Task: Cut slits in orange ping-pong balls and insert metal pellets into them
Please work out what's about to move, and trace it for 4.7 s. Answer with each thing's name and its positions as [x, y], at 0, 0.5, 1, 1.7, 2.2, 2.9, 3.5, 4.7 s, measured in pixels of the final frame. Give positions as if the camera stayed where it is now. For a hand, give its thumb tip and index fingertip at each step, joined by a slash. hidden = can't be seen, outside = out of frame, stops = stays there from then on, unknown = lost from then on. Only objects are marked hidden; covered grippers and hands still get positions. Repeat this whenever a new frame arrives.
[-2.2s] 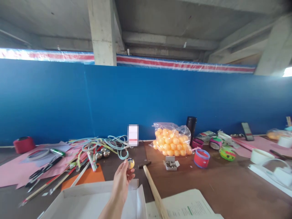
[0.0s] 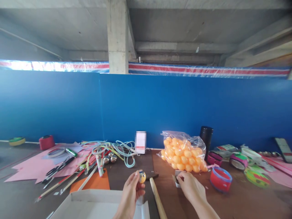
orange ping-pong ball with metal studs: [142, 176] [143, 177] [144, 178] [145, 178] [145, 178] [144, 178] [147, 178] [152, 183]
small silver metal tack: hidden hidden hidden hidden hidden hidden [165, 177] [155, 183]
left hand: [140, 173]/[141, 173] [142, 173]/[143, 173] [141, 172]/[143, 172] [141, 172]/[144, 173] [142, 172]/[144, 172] [140, 173]/[142, 173] [143, 175]/[145, 171] [150, 178]/[152, 178]
right hand: [180, 176]/[180, 181] [180, 177]/[179, 181] [180, 176]/[179, 181] [180, 177]/[178, 180] [180, 178]/[178, 179] [180, 176]/[179, 181] [168, 174]/[168, 177] [158, 182]/[158, 186]

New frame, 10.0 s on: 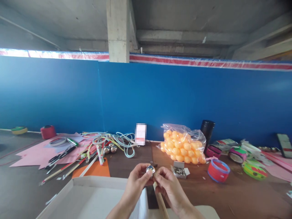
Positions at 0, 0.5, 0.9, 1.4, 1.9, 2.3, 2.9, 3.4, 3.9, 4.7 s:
orange ping-pong ball with metal studs: [151, 171] [150, 170] [145, 166] [141, 164] [137, 163] stops
hammer with wooden handle: [158, 193] [158, 193] [155, 185] [158, 172] [153, 174] stops
left hand: [152, 170]/[152, 168] [148, 168]/[150, 167] [143, 164]/[143, 163] [140, 162]/[139, 161] [136, 162]/[136, 161] stops
right hand: [156, 172]/[159, 178] [156, 171]/[158, 177] [159, 196]/[162, 191] [158, 180]/[158, 179] [156, 184]/[156, 183] [156, 185]/[155, 182] [157, 184]/[155, 183] [157, 184]/[156, 181] [156, 185]/[155, 183] [155, 185]/[155, 183]

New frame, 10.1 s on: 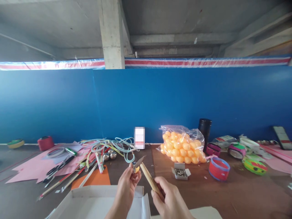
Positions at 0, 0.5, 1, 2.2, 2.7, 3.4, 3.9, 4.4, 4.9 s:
hammer with wooden handle: [151, 181] [151, 181] [154, 177] [150, 181] [153, 178] [158, 189] [157, 190] [157, 190] [157, 193]
left hand: [133, 168]/[133, 165] [133, 168]/[133, 164] [132, 165]/[134, 165] [131, 164]/[134, 170] [130, 164]/[134, 170] [130, 165]/[135, 169] [131, 166]/[135, 171] stops
right hand: [156, 192]/[155, 188] [156, 192]/[155, 189] [156, 188]/[156, 184] [155, 194]/[153, 189] [155, 188]/[155, 186] [157, 190]/[155, 191] [159, 191]/[157, 190] [159, 190]/[159, 191] [162, 188]/[160, 191]

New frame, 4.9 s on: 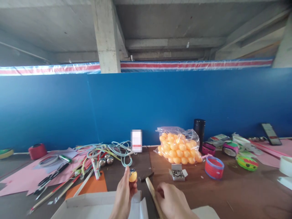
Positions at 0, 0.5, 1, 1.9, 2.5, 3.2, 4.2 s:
orange ping-pong ball with metal studs: [133, 176] [136, 177] [137, 178] [137, 178] [138, 177] [140, 178] [146, 178]
small silver metal tack: hidden hidden hidden hidden [168, 167] [161, 171] [157, 176]
left hand: [129, 171]/[134, 176] [132, 171]/[137, 178] [136, 170]/[139, 178] [135, 169]/[139, 177] [135, 168]/[143, 175] [136, 169]/[145, 177] [143, 174]/[146, 172]
right hand: [160, 190]/[158, 194] [175, 169]/[172, 169] [178, 171]/[178, 170] [178, 169]/[177, 171] [169, 166]/[169, 169] [164, 169]/[164, 174] [159, 173]/[159, 181]

